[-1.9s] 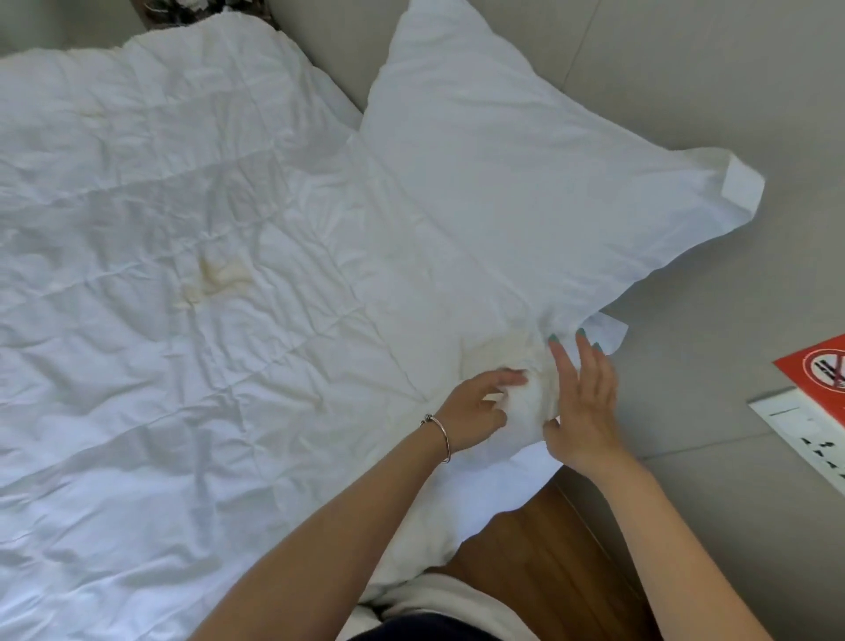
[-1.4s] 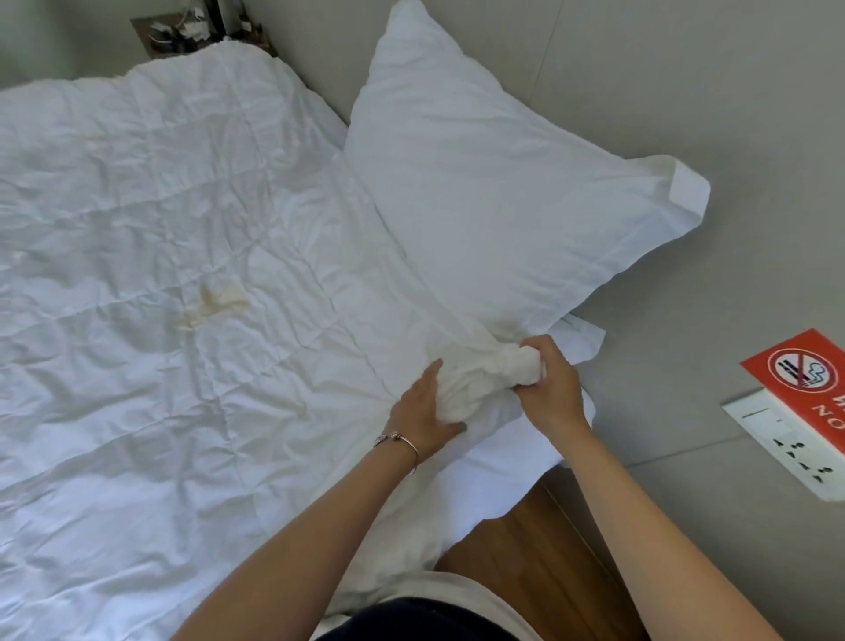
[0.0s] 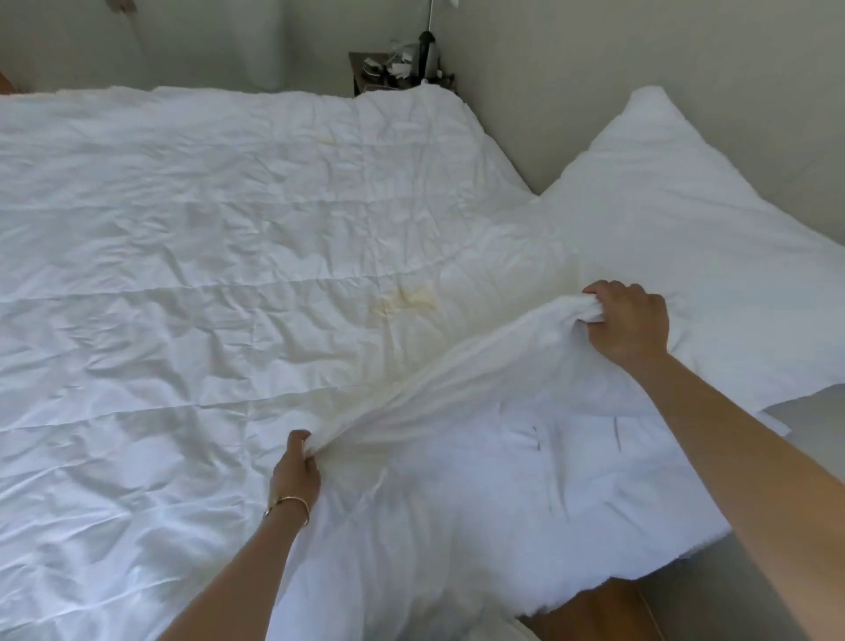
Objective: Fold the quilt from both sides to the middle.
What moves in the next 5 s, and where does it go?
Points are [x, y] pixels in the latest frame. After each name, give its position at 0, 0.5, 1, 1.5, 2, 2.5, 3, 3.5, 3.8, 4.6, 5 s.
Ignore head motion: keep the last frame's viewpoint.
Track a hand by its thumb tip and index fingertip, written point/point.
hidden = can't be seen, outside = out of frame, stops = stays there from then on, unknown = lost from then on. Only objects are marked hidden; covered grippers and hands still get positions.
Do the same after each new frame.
white quilt: [264, 317] [273, 234] [354, 175] [385, 188] [371, 188] [382, 215] [389, 198] [379, 188] [363, 186] [276, 191] [164, 202]
left hand: [304, 463]/[307, 441] [279, 228]/[287, 196] [312, 139]/[314, 117] [366, 199]/[351, 188] [375, 218]/[361, 203] [374, 219]/[360, 208] [379, 219]/[367, 208] [409, 301]/[453, 269] [423, 318]/[466, 300] [297, 310]/[290, 294] [153, 279]/[134, 254]
right hand: [601, 322]/[593, 300] [571, 248]/[543, 222] [510, 145]/[499, 135] [463, 197]/[470, 193] [456, 212]/[469, 203] [453, 216]/[465, 200] [487, 224]/[507, 206] [523, 231]/[530, 205] [537, 254]/[543, 214] [391, 289]/[390, 269] [233, 238]/[234, 206]

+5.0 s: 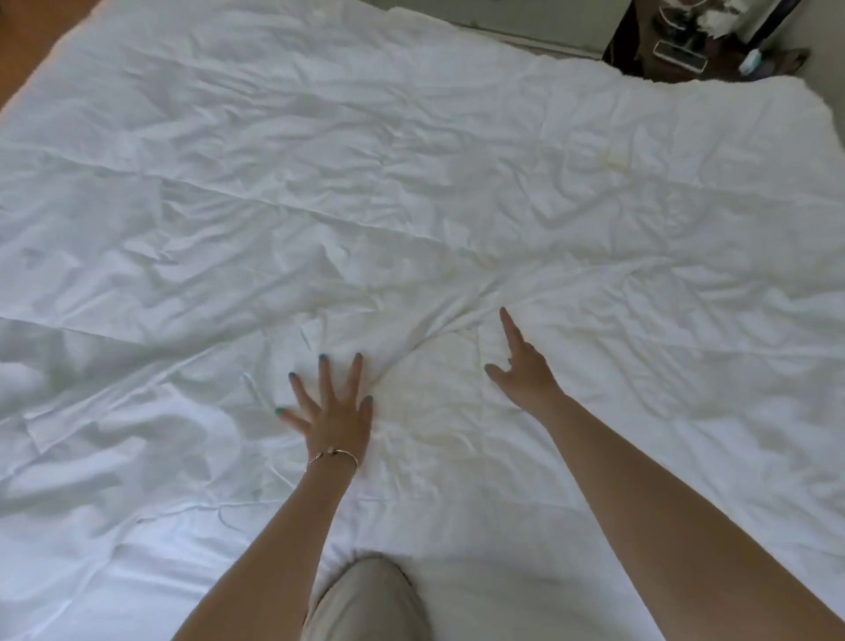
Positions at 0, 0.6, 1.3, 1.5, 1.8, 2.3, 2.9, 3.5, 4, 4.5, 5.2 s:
white quilt: [409, 278] [335, 263] [387, 221] [384, 219] [404, 223] [434, 255] [389, 259] [389, 281] [385, 298] [266, 257] [163, 198]
left hand: [365, 396]/[352, 355] [197, 241]/[235, 212] [351, 234]/[327, 184] [351, 232]/[332, 182] [350, 229]/[323, 185] [398, 310]/[377, 272] [398, 316]/[377, 283] [398, 316]/[381, 281] [400, 313]/[385, 277] [185, 354]/[190, 312] outside
right hand: [490, 367]/[504, 309] [437, 249]/[449, 239] [415, 257]/[443, 211] [414, 257]/[434, 208] [405, 272]/[425, 246] [404, 345]/[447, 282] [396, 334]/[452, 281] [397, 331]/[452, 280] [397, 337]/[446, 281] [262, 341]/[282, 297] [112, 275]/[101, 200]

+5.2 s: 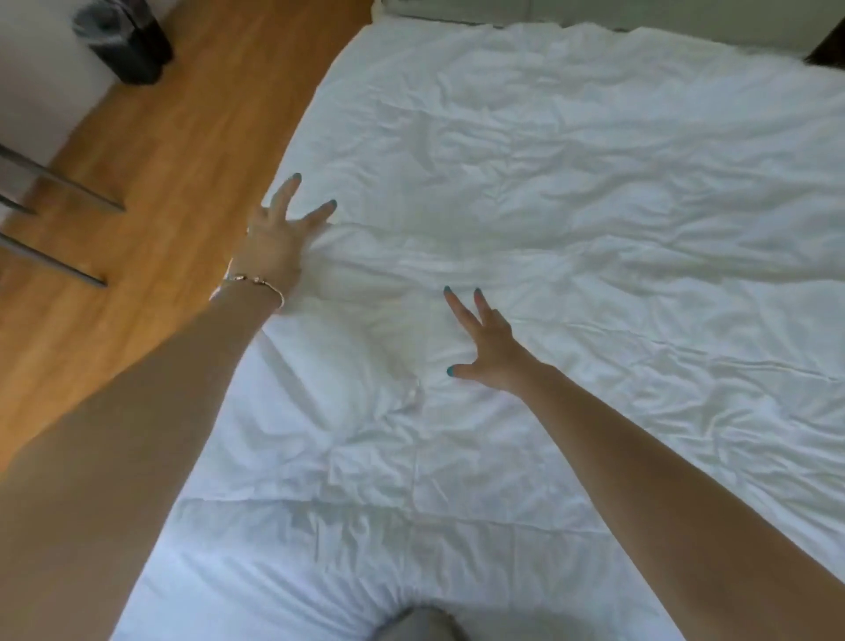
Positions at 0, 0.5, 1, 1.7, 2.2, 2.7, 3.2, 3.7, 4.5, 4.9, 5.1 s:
white quilt: [528, 291] [508, 265] [487, 255] [428, 231] [440, 229] [451, 230] [439, 240] [425, 237] [428, 238] [419, 247] [419, 243]
left hand: [271, 254]/[323, 201] [412, 278]/[389, 220] [404, 304]/[393, 240] [314, 249]/[308, 204] [314, 195]/[326, 189] [370, 235]/[350, 209] [367, 229]/[350, 206] [367, 229]/[349, 211] [367, 234]/[351, 217] stops
right hand: [450, 370]/[448, 289] [456, 325]/[468, 256] [458, 326]/[468, 255] [423, 277]/[429, 209] [469, 237]/[481, 213] [478, 247]/[510, 222] [479, 252]/[512, 228] stops

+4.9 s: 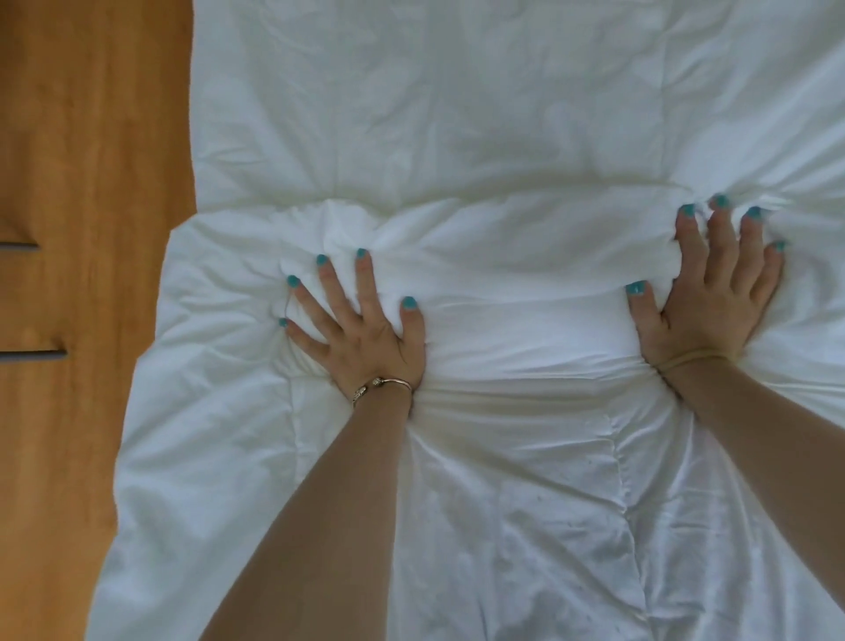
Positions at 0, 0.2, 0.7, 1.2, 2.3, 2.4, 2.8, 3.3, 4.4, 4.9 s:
white quilt: [502, 291] [502, 284] [528, 288] [364, 490] [413, 240] [394, 224] [330, 182] [332, 211] [397, 351] [407, 397]
left hand: [401, 297]/[354, 254] [398, 298]/[352, 256] [408, 291]/[369, 252] [228, 518]/[253, 464] [235, 209]/[251, 183] [230, 224]/[237, 188] [154, 216]/[135, 121] [138, 217]/[169, 197] [246, 408]/[322, 378] [221, 475]/[329, 432]
right hand: [635, 268]/[684, 212] [631, 266]/[680, 210] [588, 347]/[654, 303] [258, 584]/[332, 579] [198, 277]/[258, 176] [201, 278]/[267, 201] [201, 297]/[233, 274] [209, 251]/[280, 219] [215, 639]/outside outside

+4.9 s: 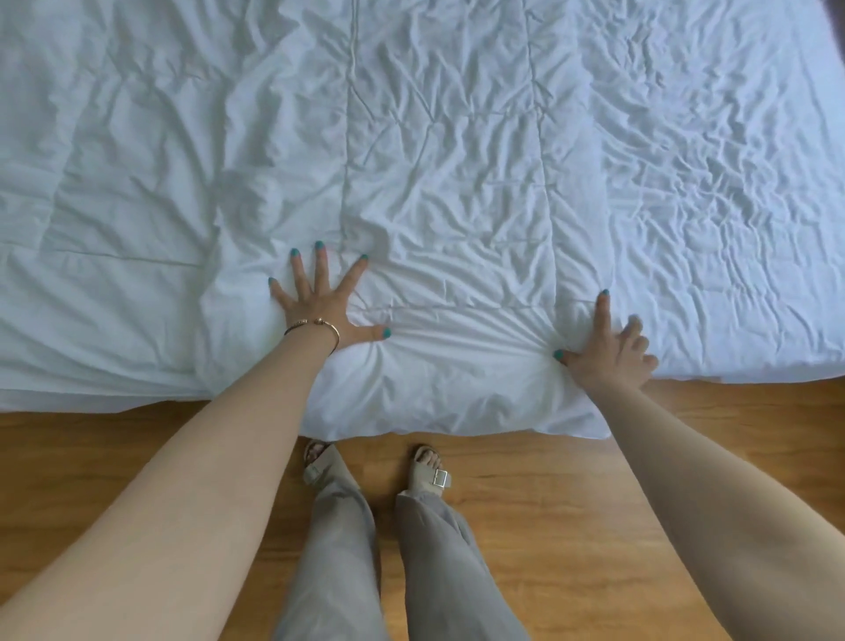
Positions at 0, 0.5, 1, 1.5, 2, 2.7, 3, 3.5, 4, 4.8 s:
white quilt: [330, 185] [269, 166] [375, 162] [375, 162] [375, 162] outside outside outside outside outside
left hand: [391, 332]/[361, 255] [308, 384]/[298, 336] [29, 541]/[52, 520] outside outside outside outside outside outside outside
right hand: [561, 352]/[605, 294] [379, 406]/[374, 345] [105, 525]/[145, 472] outside outside outside outside outside outside outside

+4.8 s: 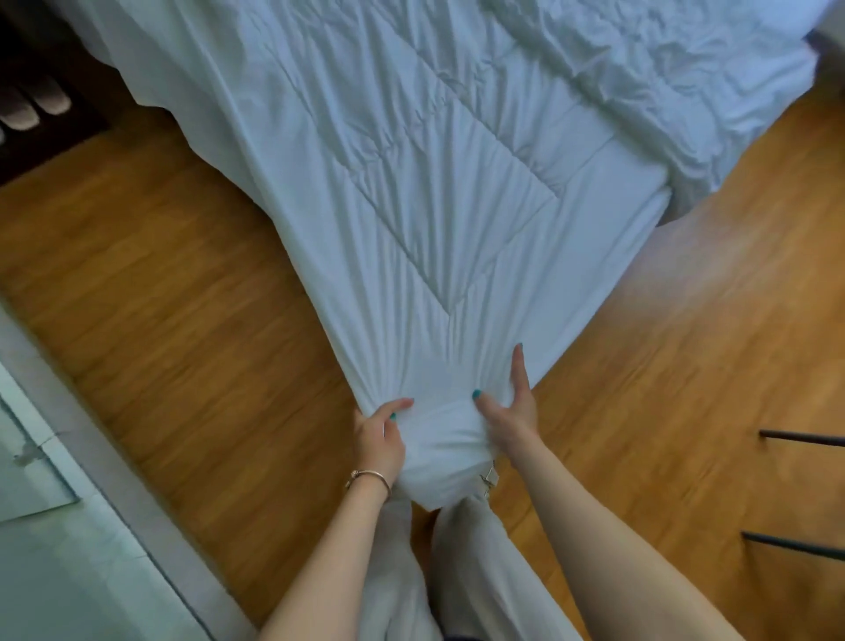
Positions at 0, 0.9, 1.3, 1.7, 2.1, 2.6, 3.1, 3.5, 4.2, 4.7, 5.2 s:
white quilt: [449, 159] outside outside outside outside outside [710, 8] outside [695, 25] [707, 30] [702, 12]
left hand: [388, 417]/[416, 402] [599, 213]/[599, 209] [662, 122]/[676, 99] [633, 45]/[626, 35] outside outside outside [734, 87]/[713, 72] [680, 185]/[667, 144] [695, 200]/[682, 155] [728, 231]/[697, 210]
right hand: [476, 389]/[517, 343] [627, 229]/[604, 218] [743, 169]/[723, 137] [772, 72]/[773, 64] outside [817, 57]/[813, 49] [831, 53]/outside [786, 76]/[789, 47] [788, 114]/[781, 60] [797, 77]/[778, 45] [822, 91]/[802, 52]

